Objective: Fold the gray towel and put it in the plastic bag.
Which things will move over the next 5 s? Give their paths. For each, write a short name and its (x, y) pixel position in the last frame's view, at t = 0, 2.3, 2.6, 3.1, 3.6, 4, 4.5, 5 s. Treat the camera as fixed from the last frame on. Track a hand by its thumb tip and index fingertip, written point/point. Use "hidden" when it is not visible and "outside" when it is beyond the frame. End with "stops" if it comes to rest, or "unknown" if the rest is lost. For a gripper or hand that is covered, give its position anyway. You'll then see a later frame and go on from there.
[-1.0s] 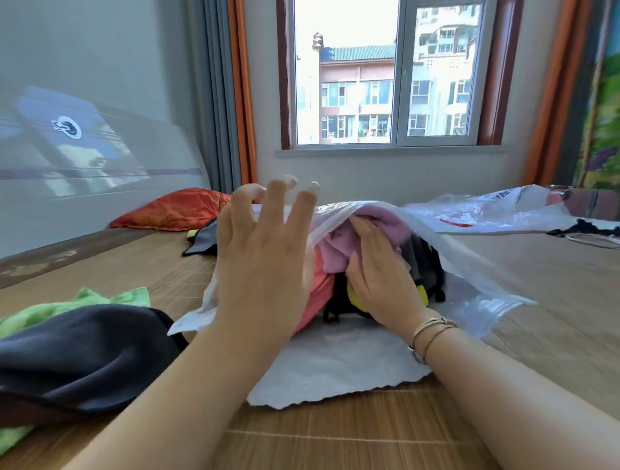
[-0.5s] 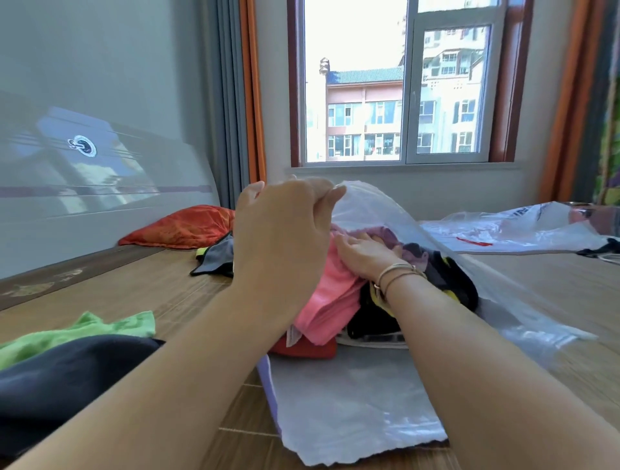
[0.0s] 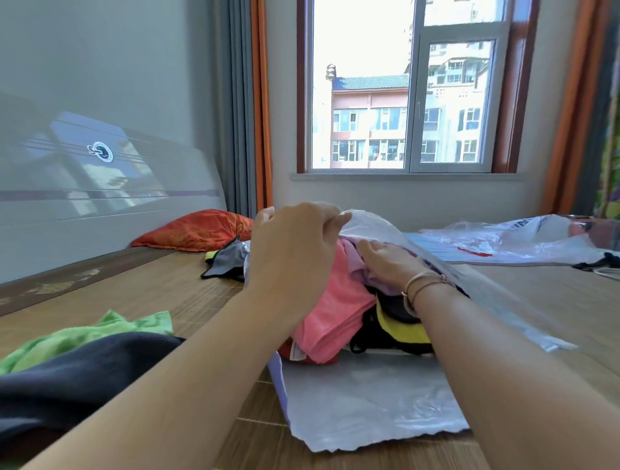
pale pink towel: (366, 260) hidden (400, 277) stops
gray and yellow towel: (227, 262) (178, 270) (153, 246) outside outside hidden hidden hidden
translucent plastic bag: (373, 310) (357, 288) stops
left hand: (350, 205)/(343, 225) (97, 298)/(99, 283) (29, 300)/outside unknown
right hand: (361, 241)/(363, 252) (175, 236)/(167, 244) (128, 188)/(129, 170) unknown

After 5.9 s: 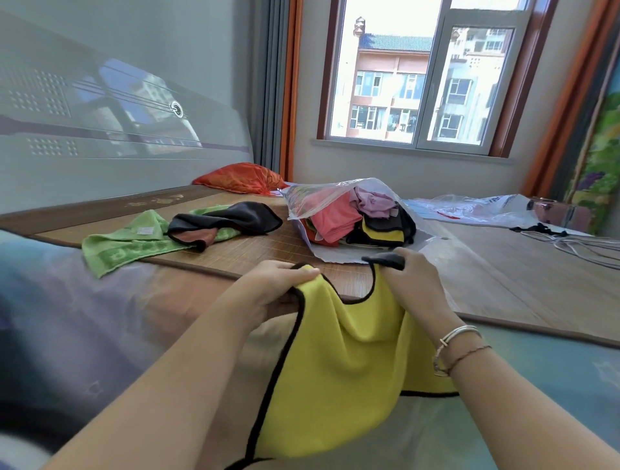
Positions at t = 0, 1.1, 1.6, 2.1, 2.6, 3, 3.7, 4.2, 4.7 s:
gray and yellow towel: (334, 359) (308, 351) (298, 336) (329, 332) (325, 323) (310, 346) (296, 274) (305, 274) (306, 294)
left hand: (320, 274)/(318, 277) (313, 254)/(324, 269) (301, 236)/(307, 239) (280, 234)/(287, 239) (269, 236)/(275, 239) (340, 263)/(333, 252) (272, 200)/(266, 211) (240, 201)/(237, 205) (325, 200)/(311, 195)
right hand: (383, 267)/(376, 263) (317, 271)/(326, 258) (355, 291)/(360, 305) (393, 232)/(395, 240) (370, 233)/(364, 224) (329, 240)/(336, 225) (330, 271)/(340, 311) (383, 281)/(387, 269) (316, 230)/(325, 220)

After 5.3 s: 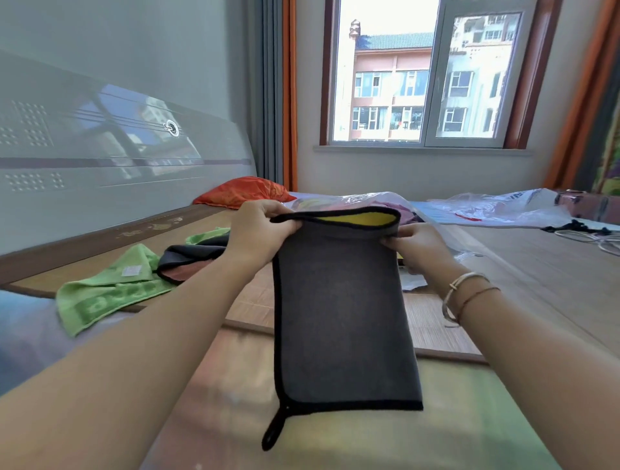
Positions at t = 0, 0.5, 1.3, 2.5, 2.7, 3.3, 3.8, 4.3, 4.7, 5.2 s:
gray and yellow towel: (341, 310) (352, 352) (366, 317) (370, 227) (367, 227) (368, 222) (376, 226) stops
gray and brown towel: (192, 259) (192, 259) (192, 259) (192, 259) (192, 259) (192, 259) (192, 259) (192, 259) (194, 252) (230, 309)
translucent plastic bag: (358, 202) (358, 202) (358, 202) (372, 239) (368, 241) (369, 238) (365, 232) stops
left hand: (299, 221)/(300, 215) (317, 367)/(316, 356) (323, 289)/(320, 281) (364, 260)/(366, 271) (372, 277)/(363, 265) (371, 281)/(365, 267) (365, 280)/(370, 280) (209, 294)/(185, 276) (196, 298)/(182, 295) (239, 291)/(207, 288)
right hand: (384, 238)/(380, 246) (391, 338)/(395, 327) (394, 306)/(391, 303) (368, 226)/(392, 195) (351, 232)/(366, 204) (342, 218)/(358, 202) (369, 242)/(373, 217) (238, 281)/(235, 278) (193, 282)/(213, 267) (307, 306)/(310, 316)

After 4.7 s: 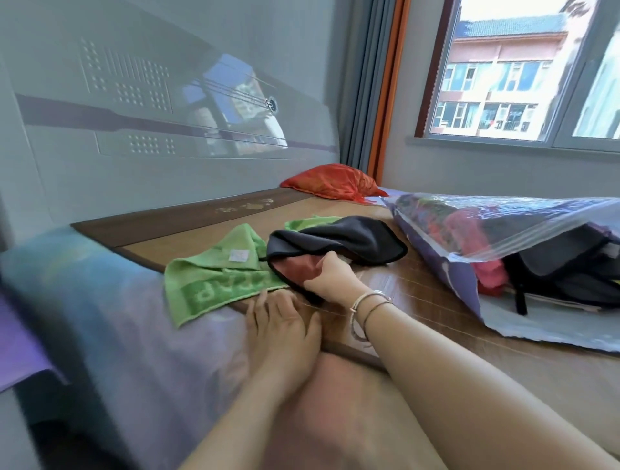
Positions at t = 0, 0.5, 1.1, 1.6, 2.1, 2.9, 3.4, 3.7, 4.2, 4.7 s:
gray and brown towel: (329, 248) (413, 333) (528, 438) outside outside outside (578, 392) outside (532, 361) (527, 390)
left hand: (313, 305)/(295, 297) (399, 318)/(348, 302) outside/(562, 392) (558, 369)/outside (612, 398)/(618, 365) outside (540, 351)/(577, 309) (587, 301)/(591, 281) (522, 341)/(461, 267) (476, 422)/(451, 402)
right hand: (302, 280)/(323, 265) (522, 371)/(553, 400) (580, 418)/(577, 449) outside outside outside outside unknown

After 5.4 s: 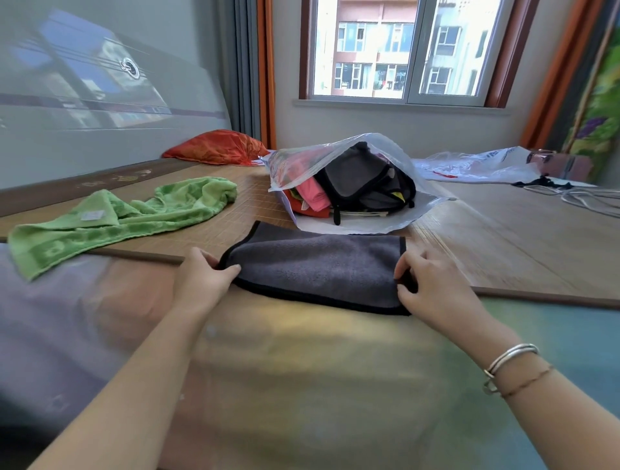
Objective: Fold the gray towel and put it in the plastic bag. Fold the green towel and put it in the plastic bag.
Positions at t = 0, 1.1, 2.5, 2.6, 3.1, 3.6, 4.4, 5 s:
gray and brown towel: (320, 269) (358, 299) (314, 274) (329, 279) (377, 194) (317, 178) (304, 164) (282, 202)
left hand: (239, 265)/(216, 263) (306, 263)/(286, 214) (310, 266)/(315, 252) (330, 262)/(342, 248) (305, 188)/(281, 173) (294, 164)/(284, 177) (283, 148)/(276, 167) (274, 160)/(259, 178)
right hand: (397, 282)/(396, 275) (420, 253)/(431, 252) (356, 250)/(339, 199) (359, 247)/(328, 188) (372, 174)/(367, 176) (336, 166)/(318, 165) (306, 179)/(299, 152) (278, 184)/(280, 170)

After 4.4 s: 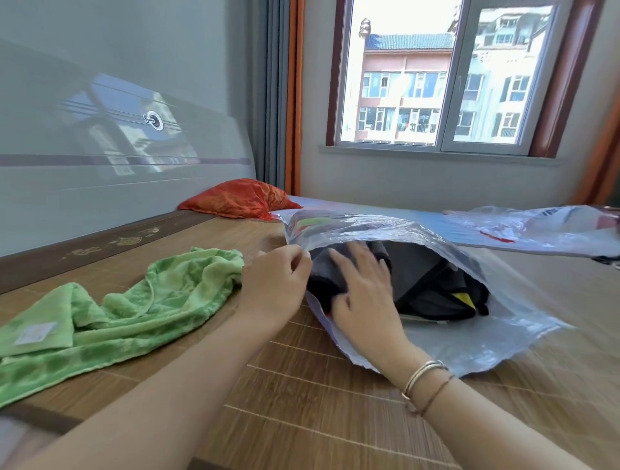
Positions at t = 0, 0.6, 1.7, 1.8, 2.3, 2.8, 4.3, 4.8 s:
gray and brown towel: (337, 273) (303, 295) (318, 286) stops
green towel: (116, 318) (116, 318) (137, 349) (159, 369) outside outside outside (390, 445)
translucent plastic bag: (407, 286) (392, 284) (389, 291) stops
left hand: (308, 246)/(296, 277) (294, 265)/(270, 286) (164, 391)/(200, 370) (192, 441)/(240, 422) outside outside unknown
right hand: (339, 289)/(329, 247) (298, 267)/(301, 248) (280, 399)/(259, 402) (288, 415)/(262, 428) outside outside unknown

